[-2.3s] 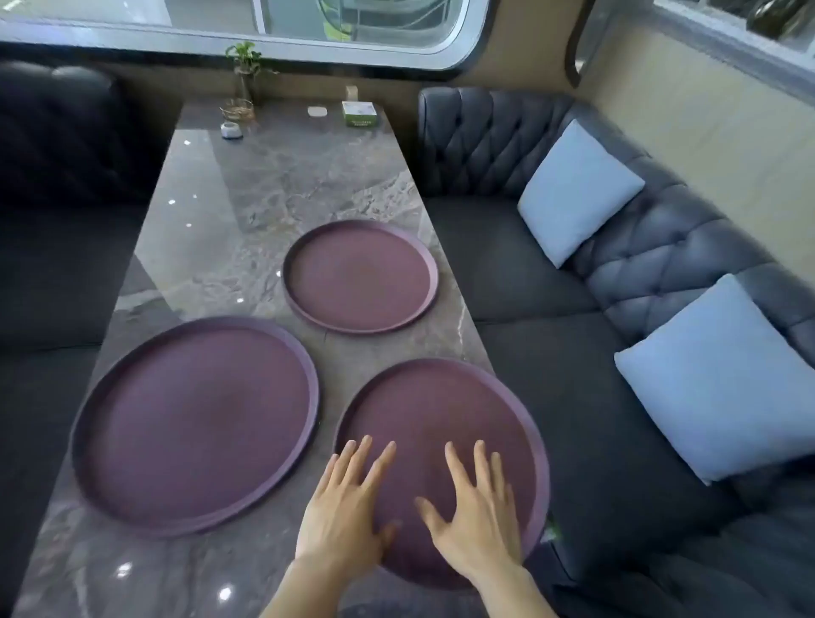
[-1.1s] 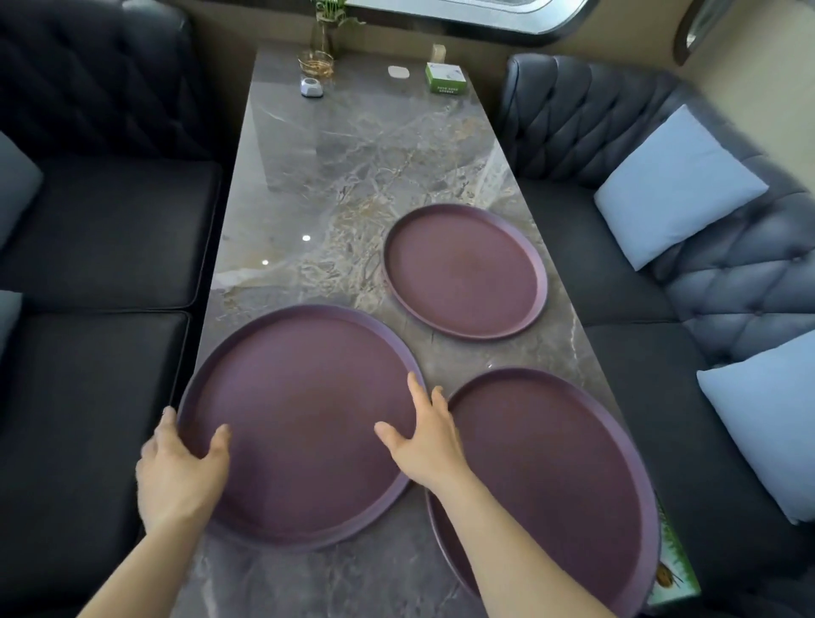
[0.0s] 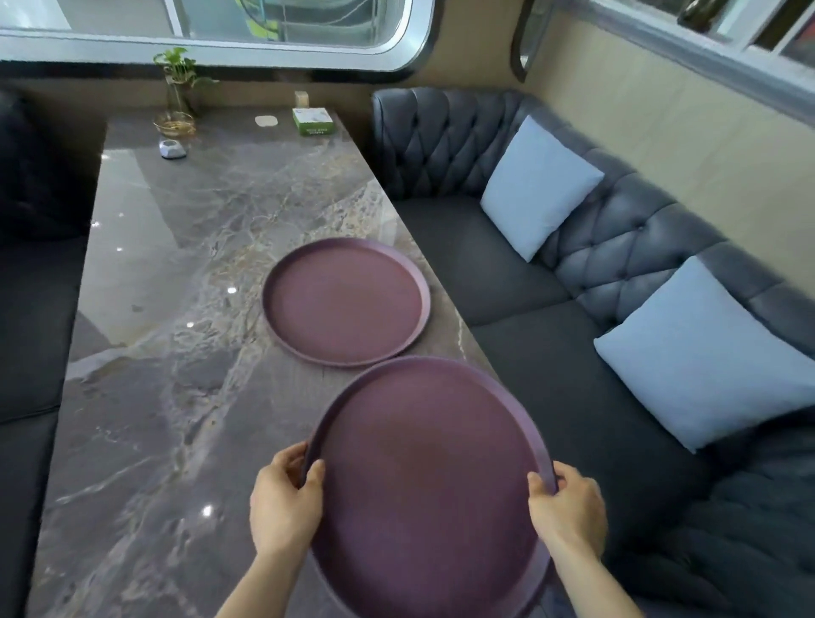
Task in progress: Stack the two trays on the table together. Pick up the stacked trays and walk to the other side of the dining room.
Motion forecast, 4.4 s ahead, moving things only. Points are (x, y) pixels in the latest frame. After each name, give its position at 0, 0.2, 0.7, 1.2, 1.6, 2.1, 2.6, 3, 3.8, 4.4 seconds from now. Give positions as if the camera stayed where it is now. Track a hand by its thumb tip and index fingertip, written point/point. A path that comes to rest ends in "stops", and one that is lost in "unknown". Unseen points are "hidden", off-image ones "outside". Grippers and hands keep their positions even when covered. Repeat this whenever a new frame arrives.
round purple tray: (430, 492) (436, 509) (430, 517) (436, 515) (436, 516) (436, 516) (436, 516) hidden hidden hidden
round purple tray: (346, 301) (346, 301) (346, 301) (346, 301) (346, 301) (350, 303) (385, 342) (429, 477) (443, 511) (433, 493)
left hand: (322, 463)/(311, 447) (346, 480)/(333, 465) (339, 486)/(335, 467) (336, 457)/(320, 464) (275, 325)/(260, 335) (294, 301)/(279, 299) (293, 321)/(280, 309) (325, 442)/(315, 433) (342, 480)/(336, 472) (331, 473)/(329, 453)
right hand: (531, 475)/(549, 470) (534, 490)/(562, 481) (556, 502)/(556, 478) (533, 470)/(550, 464) (438, 316)/(441, 317) (412, 280)/(438, 277) (475, 324)/(491, 330) (537, 477)/(551, 477) (566, 520)/(563, 513) (545, 493)/(549, 480)

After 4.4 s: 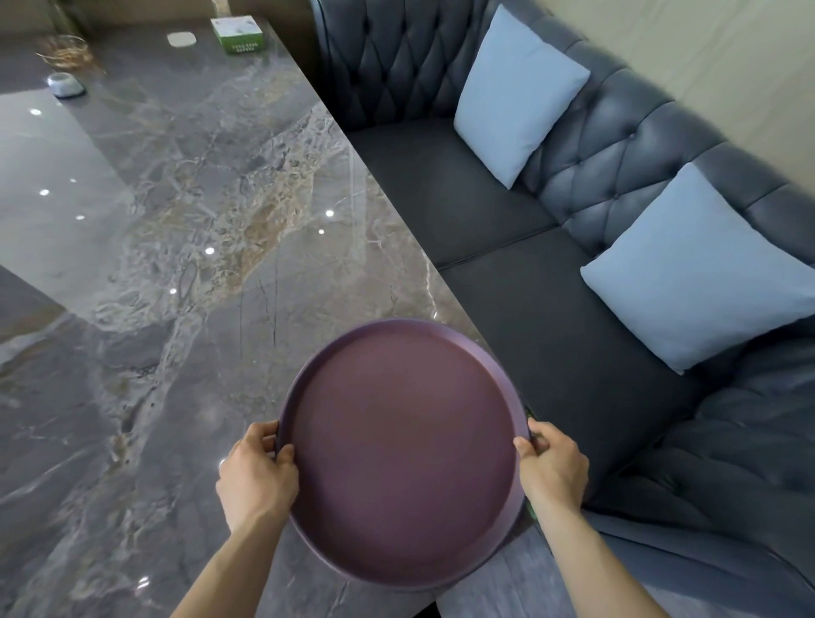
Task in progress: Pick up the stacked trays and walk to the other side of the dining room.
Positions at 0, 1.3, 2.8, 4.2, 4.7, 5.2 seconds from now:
round purple tray: (402, 454) (314, 327) hidden hidden hidden hidden
left hand: (284, 448)/(281, 426) (110, 310)/(96, 282) unknown
right hand: (521, 441)/(526, 427) (487, 283)/(468, 275) unknown

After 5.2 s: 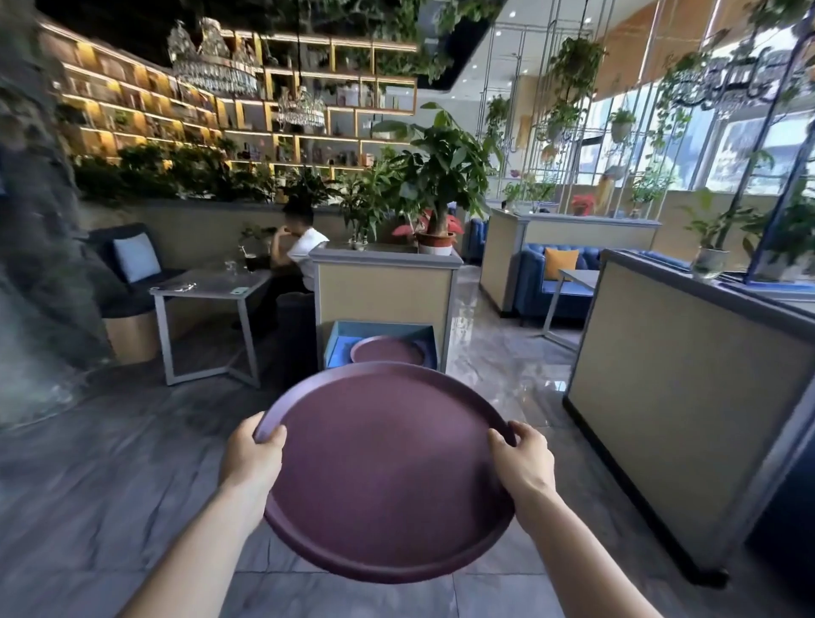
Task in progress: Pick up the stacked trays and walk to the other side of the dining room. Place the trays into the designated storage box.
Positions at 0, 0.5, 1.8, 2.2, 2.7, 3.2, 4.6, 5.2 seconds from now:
round purple tray: (387, 468) (368, 375) (389, 330) (383, 335) (382, 349) stops
left hand: (281, 426)/(276, 415) (300, 351)/(299, 344) (360, 320)/(349, 316) (360, 327)/(346, 324) (361, 344)/(347, 342) (364, 349)/(350, 346) (361, 353)/(348, 350) (371, 351)/(359, 338)
right hand: (491, 432)/(505, 423) (433, 355)/(449, 355) (416, 319)/(432, 320) (404, 329)/(422, 330) (407, 342)/(420, 343) (414, 345)/(425, 345) (415, 348)/(424, 345) (402, 353)/(414, 341)

